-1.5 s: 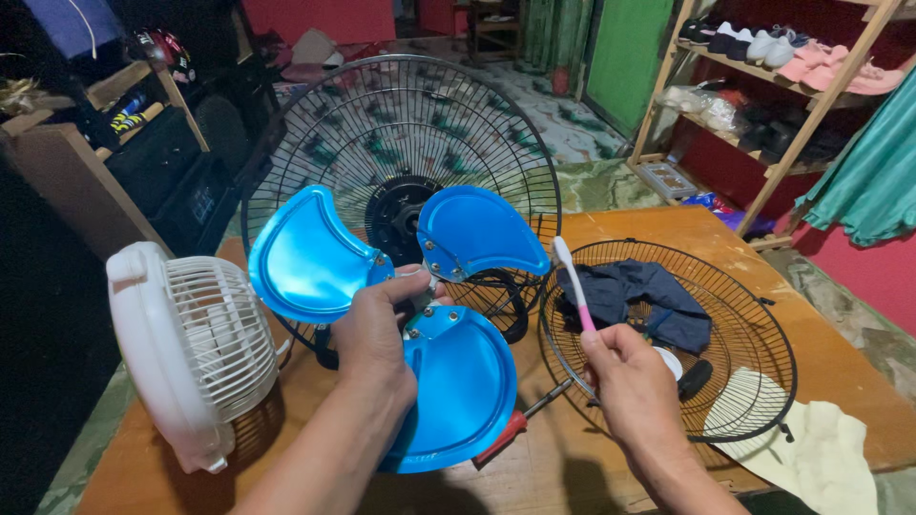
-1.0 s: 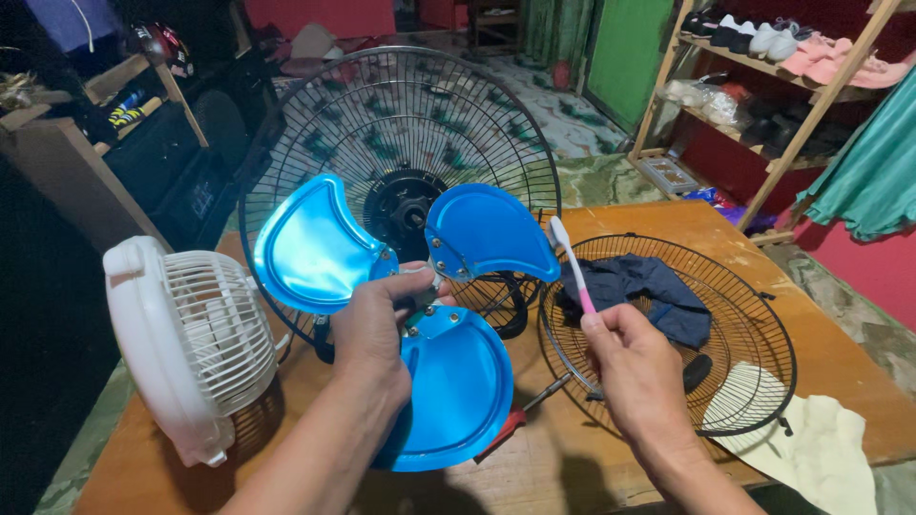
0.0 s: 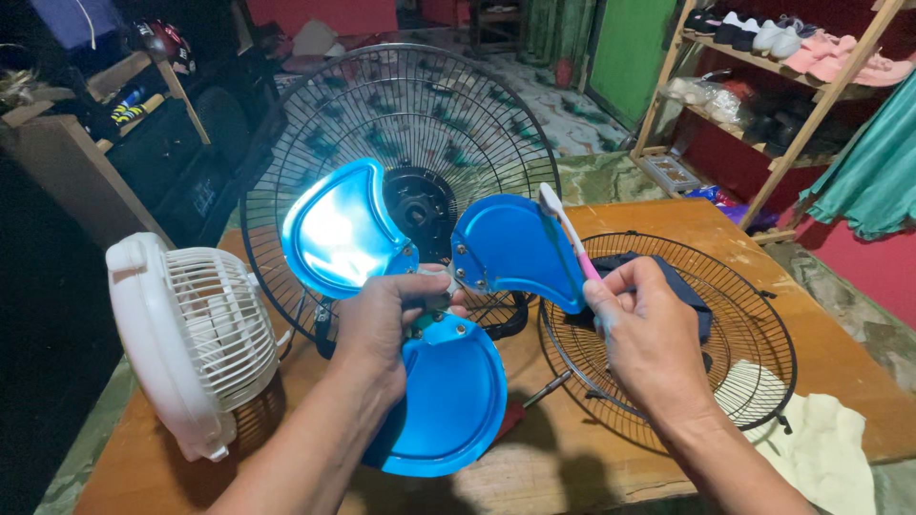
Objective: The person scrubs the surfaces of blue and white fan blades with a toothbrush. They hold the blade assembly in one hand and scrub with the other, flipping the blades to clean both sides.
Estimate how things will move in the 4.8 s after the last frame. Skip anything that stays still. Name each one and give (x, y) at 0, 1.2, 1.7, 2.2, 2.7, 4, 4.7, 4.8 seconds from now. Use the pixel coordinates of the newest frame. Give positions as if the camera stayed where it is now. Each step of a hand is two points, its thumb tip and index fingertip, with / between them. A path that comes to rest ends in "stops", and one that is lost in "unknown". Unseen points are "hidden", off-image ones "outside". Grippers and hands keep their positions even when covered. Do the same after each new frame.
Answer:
blue three-blade fan propeller: (438, 292) (429, 283) (427, 279) (425, 283) (436, 289) (425, 274) (411, 263) (415, 261)
pink and white toothbrush: (582, 257) (521, 299) (541, 297) (604, 274) (588, 268) (539, 288) (566, 277) (535, 302)
left hand: (440, 281)/(442, 269) (430, 271)/(433, 264) (426, 266)/(434, 264) (422, 274)/(428, 268) (436, 278)/(441, 269) (425, 264)/(431, 257) (407, 252)/(414, 244) (411, 251)/(418, 243)
right hand: (588, 282)/(602, 296) (537, 324)/(560, 335) (553, 322)/(578, 338) (619, 305)/(629, 326) (598, 295)/(611, 314) (549, 314)/(570, 332) (579, 307)/(595, 321) (551, 331)/(572, 342)

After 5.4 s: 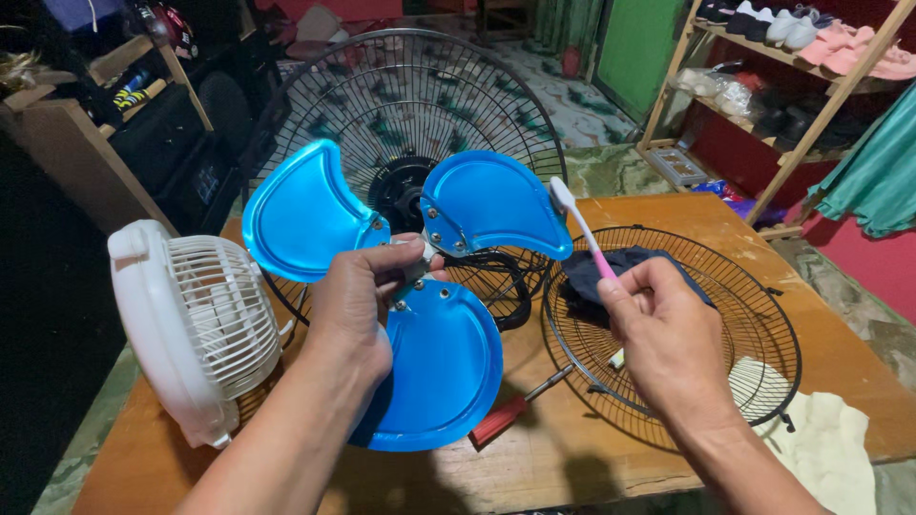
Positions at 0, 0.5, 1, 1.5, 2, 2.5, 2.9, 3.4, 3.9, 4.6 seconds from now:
blue three-blade fan propeller: (418, 257) (429, 267) (440, 271) (444, 275) (438, 275) (439, 278) (431, 272) (426, 266) stops
pink and white toothbrush: (597, 255) (568, 244) (579, 236) (529, 276) (551, 260) (528, 263) (552, 259) (579, 270) (549, 311) (551, 312)
left hand: (415, 247)/(419, 240) (429, 256)/(436, 245) (443, 261)/(443, 248) (444, 268)/(447, 255) (436, 269)/(437, 256) (438, 272)/(437, 259) (434, 269)/(433, 258) (425, 262)/(430, 246) (421, 256)/(425, 248) (420, 255)/(422, 248)
right hand: (604, 283)/(616, 301) (577, 276)/(598, 283) (589, 267)/(605, 281) (547, 301)/(565, 308) (567, 296)/(571, 346) (540, 296)/(555, 337) (563, 289)/(572, 341) (588, 299)/(596, 347) (561, 341)/(583, 377) (561, 340)/(573, 376)

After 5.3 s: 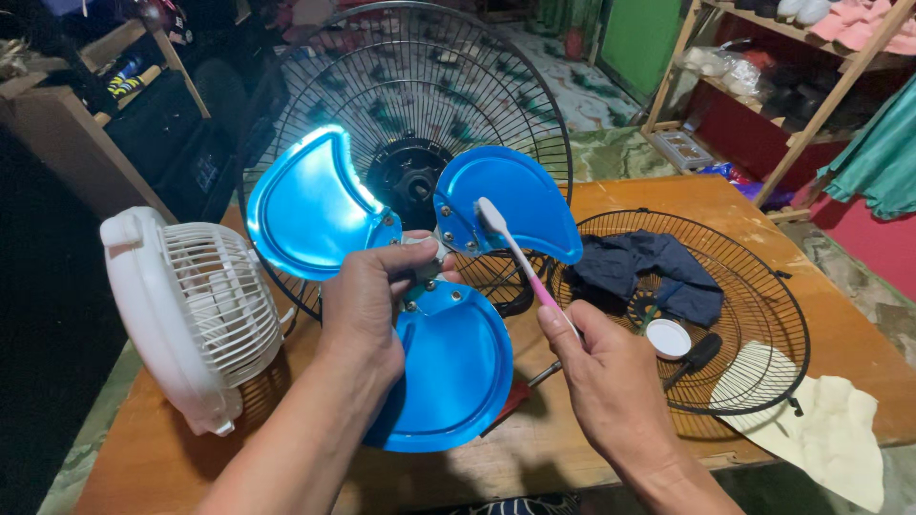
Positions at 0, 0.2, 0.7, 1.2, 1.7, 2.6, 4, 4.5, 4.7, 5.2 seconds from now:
blue three-blade fan propeller: (428, 257) (421, 261) (425, 261) (433, 264) (439, 269) (421, 257) (421, 257) (430, 269) (440, 268) (458, 286)
pink and white toothbrush: (537, 285) (578, 275) (560, 272) (556, 260) (535, 250) (556, 292) (581, 282) (566, 255) (572, 255) (618, 224)
left hand: (427, 246)/(429, 237) (419, 249)/(424, 242) (426, 251)/(428, 243) (434, 256)/(435, 243) (443, 258)/(440, 246) (419, 247)/(424, 239) (418, 248)/(423, 239) (430, 256)/(432, 248) (438, 259)/(437, 248) (464, 285)/(470, 284)
right hand: (547, 314)/(564, 350) (587, 304)/(595, 352) (568, 300)/(577, 352) (564, 291)/(573, 337) (549, 280)/(558, 327) (567, 324)/(577, 371) (587, 312)/(591, 360) (579, 289)/(588, 332) (578, 280)/(584, 328) (595, 264)/(607, 294)

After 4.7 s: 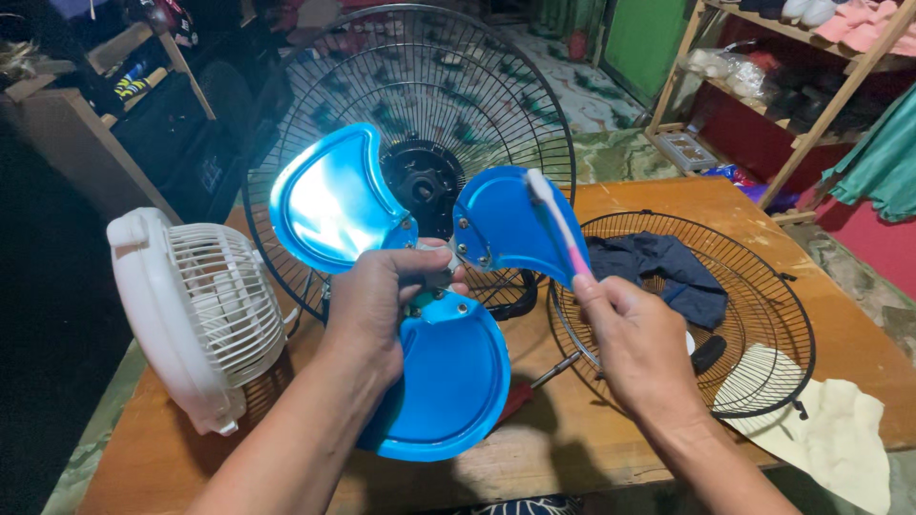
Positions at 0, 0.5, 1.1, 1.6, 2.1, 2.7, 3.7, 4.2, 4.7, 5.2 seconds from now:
blue three-blade fan propeller: (442, 266) (461, 284) (482, 289) (513, 246) (484, 237) (439, 239) (439, 255) (439, 259) (442, 266) (443, 271)
pink and white toothbrush: (575, 253) (621, 221) (639, 230) (688, 260) (644, 290) (609, 268) (570, 266) (568, 262) (567, 248) (571, 243)
left hand: (441, 257)/(440, 246) (467, 283)/(473, 282) (485, 294)/(483, 281) (496, 295)/(489, 313) (501, 263)/(504, 256) (430, 215)/(433, 218) (451, 241)/(449, 231) (447, 246)/(446, 236) (452, 254)/(448, 246) (452, 260)/(451, 248)
right hand: (581, 278)/(586, 326) (598, 262)/(610, 292) (612, 300)/(620, 311) (630, 312)/(651, 321) (586, 328)/(605, 350) (624, 293)/(598, 335) (582, 289)/(591, 346) (577, 284)/(585, 342) (577, 271)/(583, 326) (577, 263)/(575, 323)

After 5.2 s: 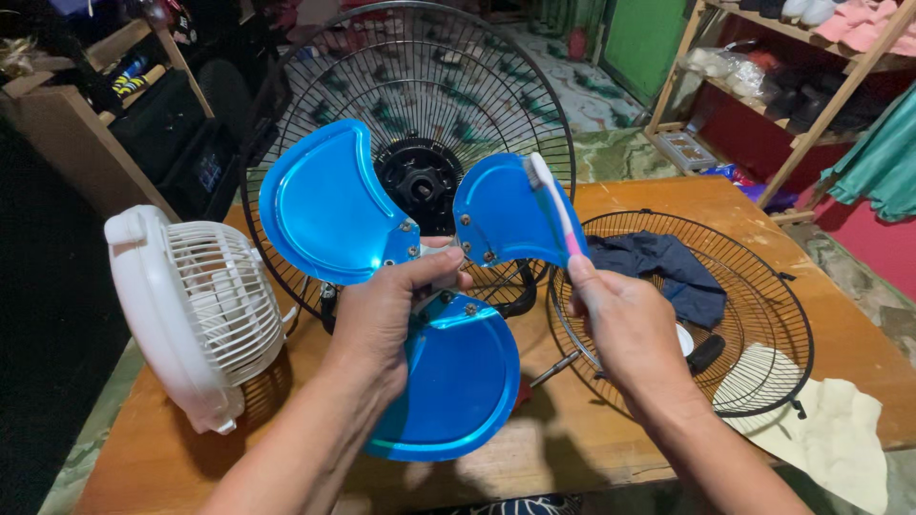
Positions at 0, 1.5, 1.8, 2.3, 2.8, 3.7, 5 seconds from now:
blue three-blade fan propeller: (444, 266) (434, 258) (436, 259) (432, 259) (434, 260) (423, 259) (449, 280)
pink and white toothbrush: (571, 239) (551, 278) (532, 280) (553, 275) (565, 264) (564, 280) (602, 244)
left hand: (453, 255)/(451, 243) (440, 243)/(442, 234) (442, 245)/(444, 236) (436, 246)/(436, 237) (441, 246)/(440, 236) (429, 242)/(429, 235) (462, 275)/(457, 267)
right hand: (576, 259)/(575, 318) (560, 299)/(576, 347) (546, 303)/(557, 341) (565, 301)/(579, 343) (576, 288)/(585, 348) (576, 313)/(579, 362) (609, 268)/(604, 325)

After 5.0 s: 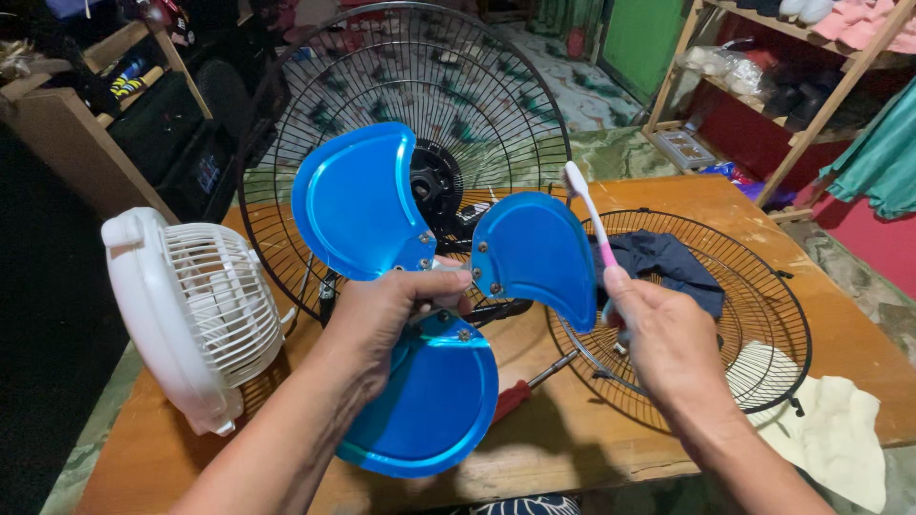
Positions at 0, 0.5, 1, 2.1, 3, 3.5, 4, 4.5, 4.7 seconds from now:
blue three-blade fan propeller: (449, 283) (461, 305) (476, 320) (502, 337) (545, 236) (472, 279) (447, 259) (443, 256) (430, 259)
pink and white toothbrush: (604, 246) (581, 240) (578, 238) (636, 127) (803, 198) (698, 222) (547, 279) (549, 277) (614, 246)
left hand: (463, 279)/(458, 270) (467, 307)/(466, 306) (476, 327)/(479, 304) (506, 348)/(511, 336) (493, 342)/(453, 385) (477, 270)/(483, 274) (459, 251)/(454, 251) (452, 248)/(446, 245) (444, 252)/(436, 251)
right hand: (611, 270)/(606, 327) (604, 254)/(597, 254) (604, 256)/(608, 283) (571, 204)/(618, 204) (691, 206)/(711, 216) (609, 243)/(633, 260) (573, 309)/(583, 348) (572, 307)/(579, 343) (625, 273)/(620, 319)

